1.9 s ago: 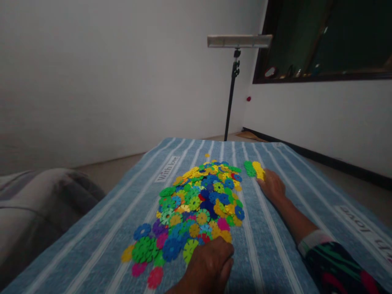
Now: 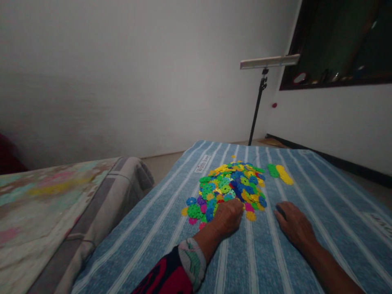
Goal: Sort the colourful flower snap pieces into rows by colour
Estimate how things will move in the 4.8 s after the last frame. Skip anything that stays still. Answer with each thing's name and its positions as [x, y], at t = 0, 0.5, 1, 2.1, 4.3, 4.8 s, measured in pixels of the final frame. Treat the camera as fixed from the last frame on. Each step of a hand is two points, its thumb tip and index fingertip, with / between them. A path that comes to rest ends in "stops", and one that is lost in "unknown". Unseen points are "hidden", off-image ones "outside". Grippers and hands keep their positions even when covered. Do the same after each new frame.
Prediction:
green flower snap piece: [205, 180] [205, 179] [206, 179] [250, 192] [267, 202] [272, 205]
left hand: [240, 212]/[240, 215] [207, 182]/[208, 176] [206, 182]/[206, 178] [248, 192]/[246, 193] [268, 207]/[269, 196] [270, 207]/[268, 196]
right hand: [277, 212]/[276, 208] [277, 211]/[275, 210] [276, 210]/[275, 211] [272, 204]/[272, 193] [269, 210]/[262, 206] [275, 212]/[269, 209]

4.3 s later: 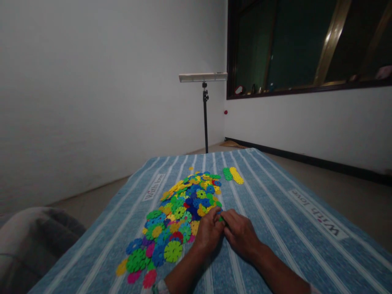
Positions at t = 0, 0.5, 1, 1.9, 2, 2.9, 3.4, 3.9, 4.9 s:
green flower snap piece: [222, 219] [228, 221] [231, 178] [224, 179] [225, 179] [233, 184] stops
small stack of green flower snap pieces: [137, 261] [137, 261] [137, 261] [137, 261] [137, 261] [137, 261] [137, 261] [137, 261] [145, 274]
left hand: [224, 224]/[225, 210] [227, 223]/[225, 210] [225, 231]/[227, 217] [225, 235]/[231, 223] [225, 236]/[232, 224] [230, 239]/[233, 236] [232, 239]/[237, 233] [234, 243]/[237, 234] [150, 243]/[153, 239]
right hand: [227, 226]/[220, 224] [232, 226]/[226, 225] [234, 179]/[228, 178] [223, 181]/[222, 177] [223, 181]/[222, 177] [214, 193]/[214, 195] [215, 211]/[211, 209] [224, 215]/[222, 212] [221, 216]/[217, 215]

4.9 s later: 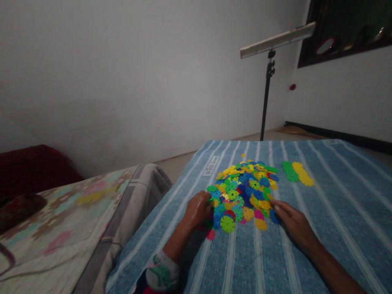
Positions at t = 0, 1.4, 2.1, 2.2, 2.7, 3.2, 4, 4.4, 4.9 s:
small stack of green flower snap pieces: [207, 222] [206, 221] [208, 219] [207, 219] [233, 203] [275, 205] stops
left hand: [210, 204]/[211, 201] [205, 227]/[205, 220] [206, 227]/[207, 218] [205, 226]/[205, 217] [236, 210]/[235, 201] [269, 210]/[276, 208] [271, 202]/[277, 200] [270, 203]/[276, 198] [268, 204]/[274, 199]
right hand: [275, 207]/[269, 203] [274, 212]/[270, 208] [273, 212]/[269, 209] [273, 212]/[269, 209] [267, 209]/[265, 206] [269, 205]/[265, 203] [273, 202]/[270, 197] [274, 204]/[268, 197] [274, 206]/[268, 199]

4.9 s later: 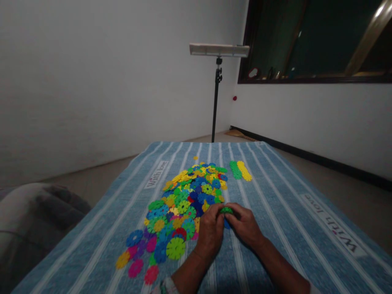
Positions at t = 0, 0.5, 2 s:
small stack of green flower snap pieces: [227, 211] [227, 212] [236, 177]
right hand: [227, 215]/[221, 208] [227, 214]/[222, 210] [239, 178]/[235, 175]

